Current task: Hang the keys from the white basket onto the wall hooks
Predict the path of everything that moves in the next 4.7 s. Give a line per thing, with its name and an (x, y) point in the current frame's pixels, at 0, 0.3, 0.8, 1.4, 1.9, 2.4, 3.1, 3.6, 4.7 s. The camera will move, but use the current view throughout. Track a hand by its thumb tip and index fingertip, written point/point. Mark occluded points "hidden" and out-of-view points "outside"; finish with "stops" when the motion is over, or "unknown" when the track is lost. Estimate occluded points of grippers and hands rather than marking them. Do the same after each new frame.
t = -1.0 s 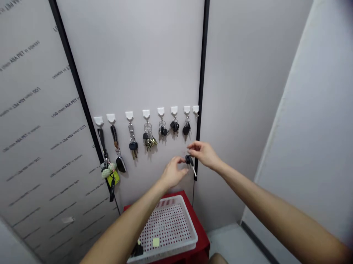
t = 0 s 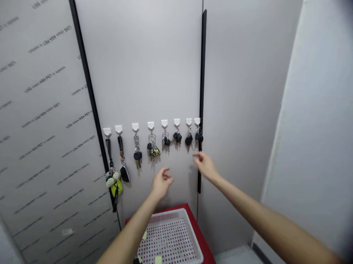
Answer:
strap keychain with green charms: (113, 180) (113, 180) (113, 180) (108, 168) (111, 162) (145, 209) hidden hidden hidden
car key fob with braided strap: (124, 164) (124, 164) (124, 164) (121, 159) (116, 142) (152, 194) (148, 229) stops
keys with metal clip: (137, 154) (137, 154) (137, 154) (134, 153) (136, 127) (153, 185) hidden hidden hidden
bunch of brass keys: (153, 149) (153, 149) (153, 149) (153, 149) (153, 149) (153, 149) (153, 144) (149, 134) (167, 226)
bunch of black-headed keys: (167, 142) (167, 142) (167, 142) (167, 142) (167, 142) (167, 142) (165, 141) (164, 128) hidden
left hand: (171, 180)/(170, 170) (151, 173)/(138, 158) (142, 160)/(122, 136) (121, 161)/(104, 154) (107, 134)/(108, 135) (149, 180)/(148, 181) (157, 149)/(151, 145) (150, 132)/(151, 131) (180, 145)/(172, 138)
right hand: (196, 161)/(192, 157) (166, 181)/(166, 157) (143, 159)/(153, 130) (132, 158)/(136, 151) (135, 125)/(134, 125) (150, 183)/(148, 189) (162, 144)/(165, 138) (164, 129)/(162, 128) (189, 138)/(192, 130)

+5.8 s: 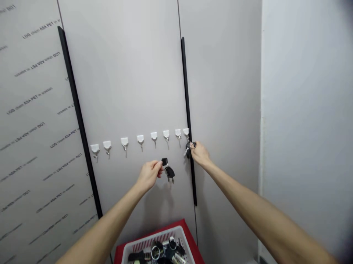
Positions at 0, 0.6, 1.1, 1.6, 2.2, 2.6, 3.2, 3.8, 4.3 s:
strap keychain with green charms: hidden outside outside outside outside outside outside (156, 237) (144, 251)
bunch of black-headed keys: (190, 150) (176, 221) hidden hidden hidden hidden hidden hidden hidden
left hand: (163, 162)/(163, 171) (159, 237)/(158, 253) (148, 223)/(149, 234) (136, 196)/(135, 225) (136, 203)/(136, 232) outside (141, 262)/(146, 258) (142, 245)/(144, 238) (136, 246)/(137, 239)
right hand: (191, 143)/(192, 145) (173, 209)/(174, 212) (154, 218)/(158, 226) (154, 188)/(155, 212) (149, 196)/(153, 220) (146, 251)/(150, 257) (159, 254)/(160, 262) (161, 217)/(161, 223) (155, 232)/(158, 236)

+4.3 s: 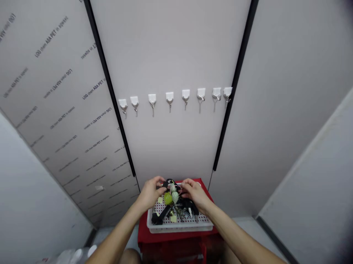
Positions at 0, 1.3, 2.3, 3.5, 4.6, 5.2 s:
strap keychain with green charms: (172, 193) (169, 187) (135, 147) (133, 152) stops
car key fob with braided strap: hidden hidden hidden hidden (149, 154) (137, 137)
left hand: (166, 188)/(166, 184) (161, 155)/(160, 147) (118, 106)/(122, 106) (169, 207)/(171, 206) (151, 133)/(150, 139) (137, 112)/(136, 118)
right hand: (182, 183)/(184, 186) (164, 169)/(164, 169) (126, 118)/(130, 123) (177, 203)/(171, 196) (148, 139)/(149, 142) (136, 117)/(137, 123)

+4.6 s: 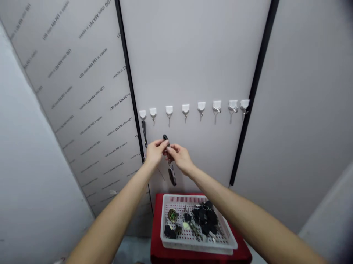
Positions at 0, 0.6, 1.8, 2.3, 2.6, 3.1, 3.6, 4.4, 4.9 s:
car key fob with braided strap: (170, 163) (158, 146) stops
bunch of brass keys: (173, 216) (173, 216) hidden (180, 226) (182, 210) (182, 205) (180, 194) (169, 132) (170, 134)
left hand: (169, 143)/(168, 148) (156, 122)/(155, 128) (176, 220)/(180, 216) (178, 216)/(180, 218) (183, 199)/(182, 195) (182, 192)/(182, 188) (181, 186)/(181, 183) (166, 127)/(165, 123) (183, 202)/(185, 195)
right hand: (167, 148)/(167, 151) (155, 127)/(155, 133) (196, 228)/(191, 219) (190, 222)/(188, 224) (187, 210)/(186, 209) (184, 201)/(182, 199) (183, 182)/(184, 184) (171, 120)/(171, 121) (192, 196)/(188, 195)

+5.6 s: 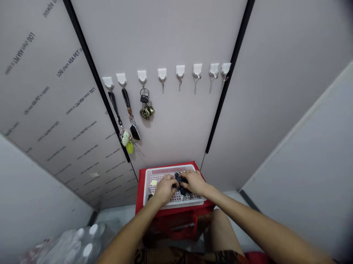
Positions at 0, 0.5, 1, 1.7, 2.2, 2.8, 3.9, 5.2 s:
keys with metal clip: hidden hidden hidden hidden hidden hidden (178, 141) (178, 107)
bunch of black-headed keys: (176, 183) (160, 175) (157, 142) (163, 97) stops
left hand: (175, 190)/(179, 188) (161, 165)/(160, 165) (158, 131)/(156, 133) (160, 85)/(160, 83) (159, 105)/(161, 100) (171, 180)/(174, 174) (176, 139)/(175, 134) (178, 191)/(179, 183)
right hand: (183, 185)/(179, 179) (194, 248)/(185, 248) (172, 171)/(166, 164) (166, 86)/(166, 85) (173, 101)/(171, 99) (188, 180)/(180, 178) (178, 129)/(175, 135) (189, 190)/(183, 183)

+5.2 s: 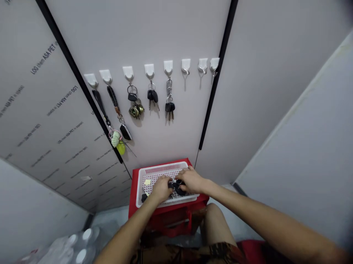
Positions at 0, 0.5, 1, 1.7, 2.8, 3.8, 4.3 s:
bunch of black-headed keys: (172, 185) (165, 179) (168, 175) (187, 105) (185, 89) stops
bunch of black-headed keys: hidden hidden hidden hidden hidden (184, 161) (199, 130)
left hand: (171, 190)/(172, 181) (167, 177)/(165, 176) (173, 169)/(171, 170) (182, 113)/(182, 104) (175, 186)/(178, 180) (183, 161)/(184, 163) (196, 121)/(196, 120)
right hand: (181, 188)/(176, 181) (173, 181)/(167, 172) (171, 172)/(172, 172) (191, 94)/(190, 99) (188, 183)/(182, 179) (186, 156)/(184, 153) (201, 121)/(201, 124)

